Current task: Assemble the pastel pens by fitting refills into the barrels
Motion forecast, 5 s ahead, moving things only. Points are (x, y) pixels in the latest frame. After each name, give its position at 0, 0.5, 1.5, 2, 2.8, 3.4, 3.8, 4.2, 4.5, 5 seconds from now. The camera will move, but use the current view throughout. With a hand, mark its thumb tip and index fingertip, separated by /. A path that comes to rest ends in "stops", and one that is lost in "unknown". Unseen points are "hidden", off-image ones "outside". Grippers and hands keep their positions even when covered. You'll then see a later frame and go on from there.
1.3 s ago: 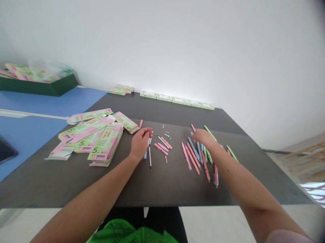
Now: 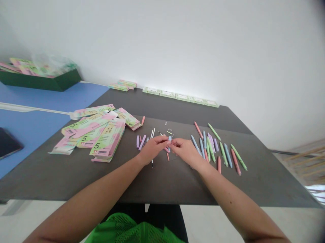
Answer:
blue pen barrel: (170, 139) (139, 119) (125, 111) (153, 134) (160, 155) stops
pink tapered lower pen barrel: (143, 121) (143, 121) (143, 121) (143, 121) (143, 121) (143, 121) (143, 121) (143, 121) (144, 119) (165, 120)
left hand: (171, 141)/(174, 142) (140, 115)/(141, 118) (121, 108)/(123, 110) (152, 131)/(151, 134) (161, 153)/(158, 150) (137, 127)/(138, 124) (132, 127)/(133, 123) (138, 122)/(137, 122) (146, 119)/(139, 120) (165, 124)/(163, 124)
right hand: (170, 145)/(171, 149) (176, 140)/(177, 141) (183, 131)/(182, 133) (192, 133)/(190, 135) (179, 149)/(177, 151) (177, 143)/(178, 147) (178, 141)/(178, 144) (180, 139)/(178, 141) (181, 138)/(178, 140) (179, 139)/(176, 140)

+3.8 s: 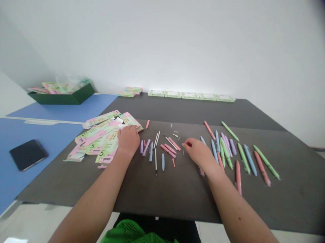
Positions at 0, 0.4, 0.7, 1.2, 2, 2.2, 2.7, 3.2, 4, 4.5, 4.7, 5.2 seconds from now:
pink tapered lower pen barrel: (148, 124) (148, 124) (149, 122) (166, 123) (171, 155) (173, 156) (163, 139) (160, 135) (164, 137) (160, 134) (176, 150) (184, 169)
pink upper pen barrel with clip: (175, 144) (175, 144) (175, 144) (175, 144) (178, 141) (178, 139) (176, 135) (179, 129) (197, 131) (204, 131) stops
left hand: (135, 132)/(137, 128) (141, 126)/(141, 126) (151, 122)/(144, 124) (166, 127)/(165, 127) (169, 155)/(170, 153) (169, 156)/(170, 154) (165, 143)/(163, 142) (164, 140)/(165, 140) (169, 143)/(169, 143) (165, 140)/(166, 140) (178, 156)/(178, 155) (185, 178)/(186, 166)
right hand: (185, 144)/(184, 147) (187, 141)/(184, 144) (188, 140)/(185, 143) (185, 142)/(182, 143) (183, 143)/(183, 148) (184, 143)/(182, 146) (183, 140)/(182, 143) (182, 137)/(180, 137) (198, 132)/(199, 134) (204, 131)/(202, 135) stops

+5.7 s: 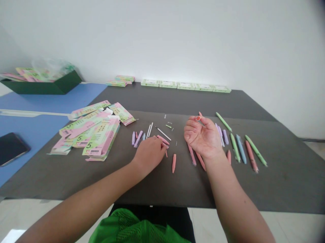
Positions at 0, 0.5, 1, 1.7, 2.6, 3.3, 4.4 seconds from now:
pink upper pen barrel with clip: (197, 119) (196, 118) (197, 121) (180, 136) (180, 120) (171, 120) (175, 139)
small pink pen plunger: (167, 153) (167, 150) (150, 127) (146, 127) (137, 123) (144, 124) (159, 135)
left hand: (167, 146)/(164, 149) (165, 147)/(164, 152) (152, 127)/(149, 134) (147, 125)/(148, 128) (138, 119)/(139, 124) (145, 121)/(146, 126) (161, 135)/(162, 137)
right hand: (198, 118)/(195, 122) (198, 119)/(198, 119) (193, 122)/(195, 121) (178, 138)/(176, 134) (179, 122)/(175, 119) (172, 120)/(168, 119) (163, 140)/(165, 139)

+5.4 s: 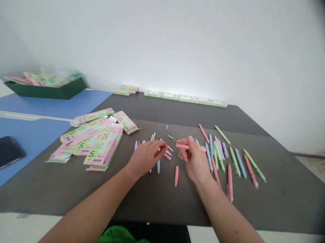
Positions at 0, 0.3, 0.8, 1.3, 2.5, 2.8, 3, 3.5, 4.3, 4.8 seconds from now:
pink tapered lower pen barrel: (176, 176) (176, 176) (176, 176) hidden (179, 172) (176, 151) (171, 155) (148, 131) (161, 157) (161, 154)
pink upper pen barrel with clip: (186, 147) (182, 146) (172, 147) (172, 148) (185, 137) (190, 135) (189, 136) (180, 139) (167, 143) (179, 140)
white pen refill: (169, 147) (169, 147) (169, 147) (169, 147) (169, 147) (169, 147) (169, 147) (169, 147) (163, 143) (168, 138)
left hand: (166, 149)/(166, 149) (163, 142)/(165, 143) (163, 142)/(164, 142) (162, 148)/(167, 141) (182, 174)/(176, 175) (177, 156)/(175, 156) (173, 157)/(172, 157) (150, 135)/(149, 133) (161, 157)/(161, 156) (161, 154)/(161, 153)
right hand: (190, 138)/(178, 143) (183, 140)/(179, 145) (178, 145)/(172, 144) (175, 149)/(172, 145) (184, 136)/(180, 136) (190, 134)/(186, 135) (187, 136)/(185, 136) (177, 142)/(176, 142) (169, 146)/(169, 147) (175, 146)/(171, 144)

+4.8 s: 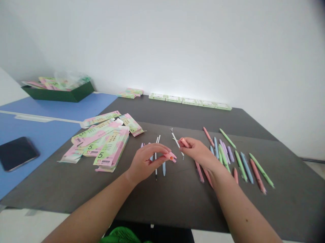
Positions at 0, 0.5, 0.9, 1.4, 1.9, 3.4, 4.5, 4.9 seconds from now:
pink tapered lower pen barrel: (170, 157) (167, 145) (170, 148) (168, 149) (158, 139) (160, 142) (164, 146) (156, 140)
pink upper pen barrel with clip: (185, 142) (207, 150) (204, 151) (190, 153) (183, 148) (170, 153) stops
white pen refill: (176, 141) (190, 150) (190, 153) (182, 154) (173, 145) hidden hidden hidden
left hand: (168, 157)/(169, 156) (165, 148)/(164, 145) (166, 151)/(167, 149) (166, 149)/(165, 150) (156, 137)/(158, 139) (161, 142)/(163, 146) (166, 144)/(167, 148) (159, 139)/(160, 143)
right hand: (181, 149)/(177, 147) (196, 157)/(190, 155) (195, 157)/(190, 157) (180, 157)/(174, 156) (184, 149)/(175, 152) (171, 156)/(169, 159) (172, 155)/(168, 156) (173, 154)/(170, 158)

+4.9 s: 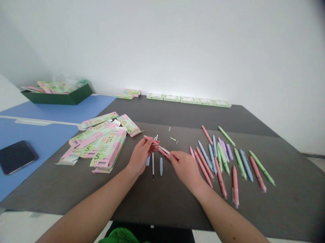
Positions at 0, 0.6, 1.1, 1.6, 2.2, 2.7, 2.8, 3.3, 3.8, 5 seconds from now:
pink tapered lower pen barrel: (151, 140) (153, 142) (152, 144) (155, 151) (154, 142) (152, 141) (153, 142) (164, 133) (177, 140) (178, 136)
pink upper pen barrel with clip: (166, 152) (181, 153) (184, 151) hidden hidden hidden hidden hidden (193, 150) (193, 150)
white pen refill: hidden (170, 143) (175, 140) (176, 138) (176, 138) (175, 138) (175, 139) (187, 131) (193, 129) (190, 130)
left hand: (155, 139)/(156, 143) (158, 143)/(157, 147) (158, 145)/(157, 149) (160, 152)/(158, 155) (152, 139)/(154, 140) (150, 137)/(155, 140) (149, 137)/(154, 141) (166, 136)/(166, 138) (179, 142)/(176, 145) (185, 140)/(182, 144)
right hand: (170, 154)/(167, 158) (176, 150)/(175, 159) (180, 147)/(179, 156) (181, 147)/(180, 155) (182, 146)/(179, 151) (180, 147)/(178, 154) (180, 147)/(177, 153) (191, 140)/(186, 143) (196, 138)/(190, 143) (193, 137)/(188, 139)

